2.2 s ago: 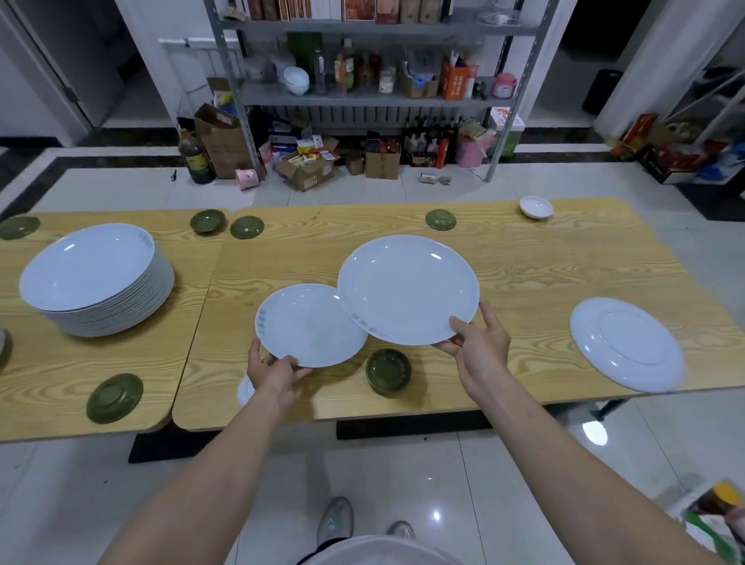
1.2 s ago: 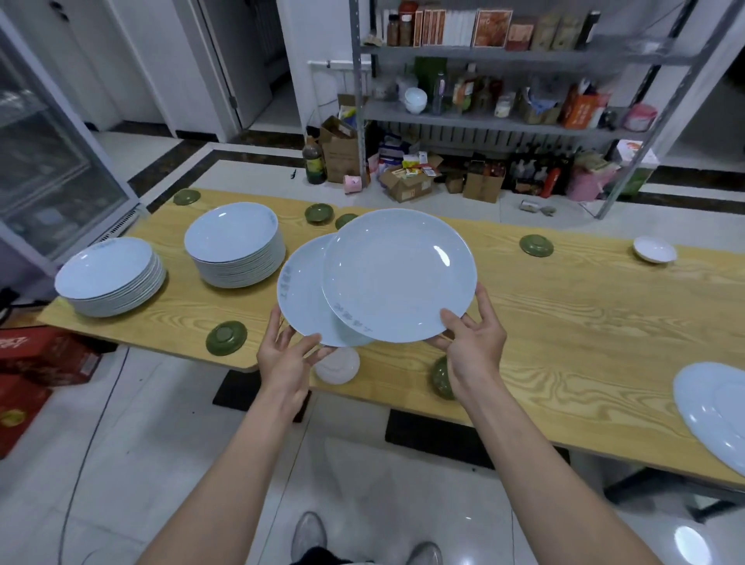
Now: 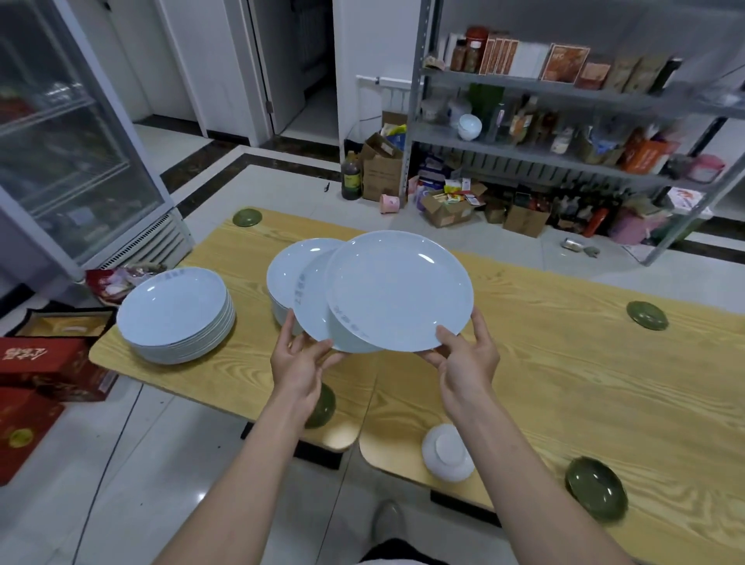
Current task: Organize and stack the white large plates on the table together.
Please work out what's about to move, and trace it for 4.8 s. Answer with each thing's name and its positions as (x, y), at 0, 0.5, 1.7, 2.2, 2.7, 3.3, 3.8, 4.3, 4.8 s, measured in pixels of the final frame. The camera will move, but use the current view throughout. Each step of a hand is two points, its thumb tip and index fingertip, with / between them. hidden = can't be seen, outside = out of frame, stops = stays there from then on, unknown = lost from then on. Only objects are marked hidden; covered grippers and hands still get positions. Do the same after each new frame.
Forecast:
large white plate: (332, 301) (298, 273) (309, 273) hidden hidden hidden hidden hidden hidden
large white plate: (399, 290) (361, 263) (326, 272) (320, 273) (319, 274) (316, 272) (316, 272) hidden hidden
left hand: (335, 342)/(298, 309) (305, 306)/(270, 286) (287, 311)/(270, 284) (288, 311)/(270, 285) (272, 298)/(268, 281) (393, 325)/(398, 301) (689, 439)/(692, 393) outside outside
right hand: (432, 329)/(466, 307) (386, 288)/(417, 270) (339, 296)/(372, 281) (334, 301)/(345, 285) (342, 295)/(363, 291) (415, 337)/(438, 307) (734, 476)/outside outside outside

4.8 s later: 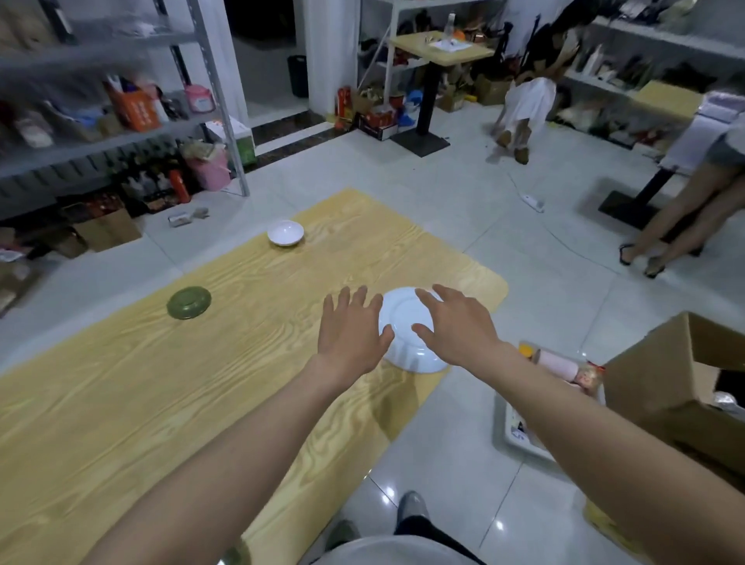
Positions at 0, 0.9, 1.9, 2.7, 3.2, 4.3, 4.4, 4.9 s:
large white plate: (411, 327) (413, 334) (401, 298) (393, 300) (350, 316) outside outside outside
left hand: (390, 322)/(377, 291) (407, 323)/(377, 337) (356, 290)/(365, 307) (358, 308)/(348, 295) (311, 328)/(286, 316) outside outside unknown
right hand: (415, 321)/(420, 284) (439, 318)/(453, 314) (437, 244)/(441, 269) (443, 289)/(428, 281) (398, 307)/(385, 286) outside outside outside

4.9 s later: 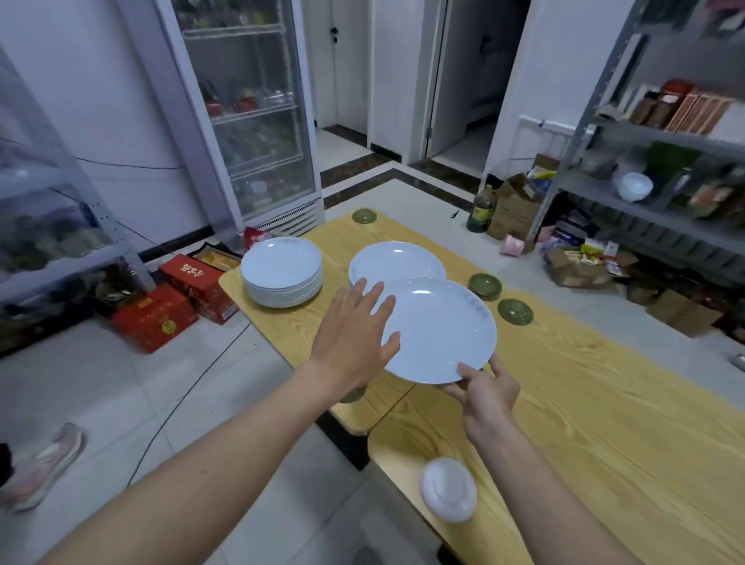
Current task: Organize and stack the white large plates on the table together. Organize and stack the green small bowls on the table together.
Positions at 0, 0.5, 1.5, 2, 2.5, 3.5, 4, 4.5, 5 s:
large white plate: (433, 330) (405, 290) (403, 278) (397, 278) stops
left hand: (398, 328)/(390, 292) (340, 256)/(339, 231) (336, 230)/(346, 211) (339, 232)/(349, 215) (336, 203)/(341, 186) (345, 197)/(350, 191) (359, 207)/(350, 207) (364, 213)/(357, 211) (348, 213)/(354, 213)
right hand: (454, 368)/(478, 348) (409, 315)/(441, 312) (396, 298)/(426, 304) (370, 250)/(388, 245) (360, 214)/(376, 188) (352, 203)/(368, 191) (363, 205)/(367, 212) (362, 211)/(372, 219) (357, 224)/(366, 218)

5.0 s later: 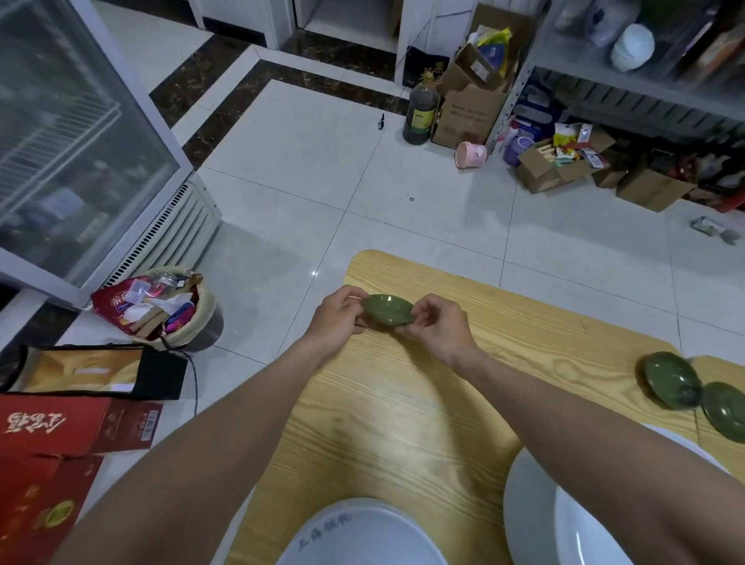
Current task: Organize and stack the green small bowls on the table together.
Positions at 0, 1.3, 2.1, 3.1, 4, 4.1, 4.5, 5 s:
small green bowl: (388, 310) (717, 426) outside outside outside outside outside outside
small green bowl: (672, 380) (672, 380) (672, 380) (668, 377) (666, 384) (689, 392) outside outside
left hand: (359, 307)/(368, 301) (713, 483)/(696, 398) outside (725, 413)/(683, 398) (673, 411)/(686, 384) (701, 422)/(714, 394) outside outside
right hand: (396, 333)/(412, 318) outside outside outside outside outside outside outside

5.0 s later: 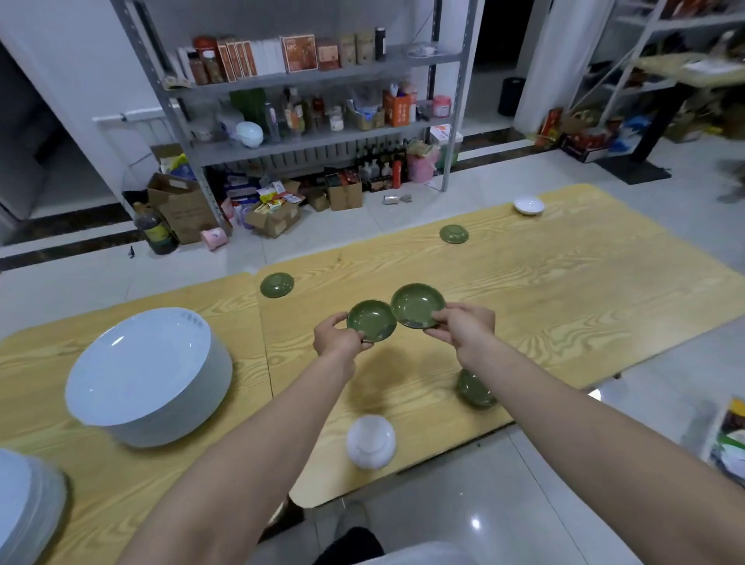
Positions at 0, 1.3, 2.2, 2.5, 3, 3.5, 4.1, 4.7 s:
small green bowl: (418, 305) (426, 331) (417, 335) stops
small green bowl: (371, 320) (409, 334) hidden hidden hidden hidden hidden hidden
left hand: (361, 339)/(349, 315) (403, 348)/(399, 332) (391, 340)/(387, 334) (384, 300)/(372, 296) (348, 273)/(328, 259) (297, 269)/(285, 261) (272, 277)/(265, 283) (275, 281)/(256, 286)
right hand: (433, 319)/(440, 309) (439, 332)/(442, 327) (427, 326)/(436, 323) (410, 305)/(406, 290) (376, 267)/(368, 246) (323, 256)/(322, 247) (289, 272)/(297, 270) (278, 281)/(292, 282)

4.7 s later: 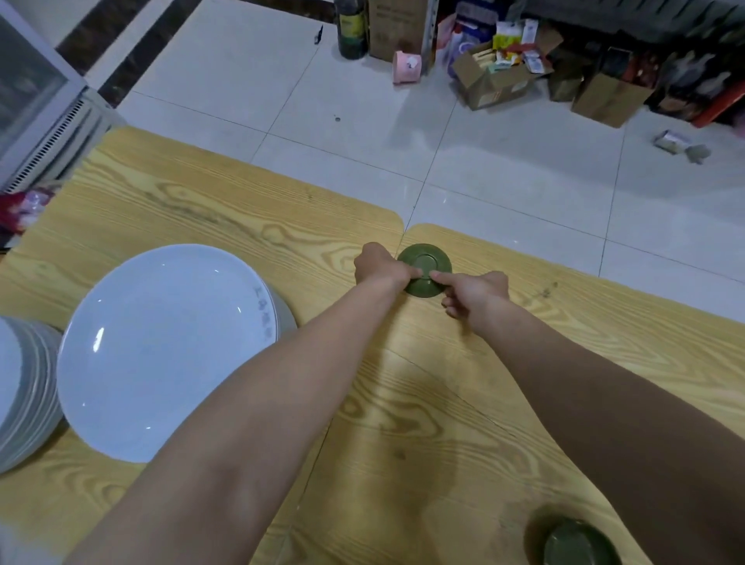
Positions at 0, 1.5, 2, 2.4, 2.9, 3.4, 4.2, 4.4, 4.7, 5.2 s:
small green bowl: (424, 269) (453, 376) (578, 432) outside outside outside outside stops
left hand: (424, 269)/(391, 264) (415, 369)/(436, 348) (533, 416)/(537, 365) outside/(741, 496) outside/(703, 539) outside/(610, 512) outside outside outside outside
right hand: (428, 276)/(446, 287) (474, 392)/(485, 384) (605, 459)/(619, 450) outside outside outside outside outside outside outside

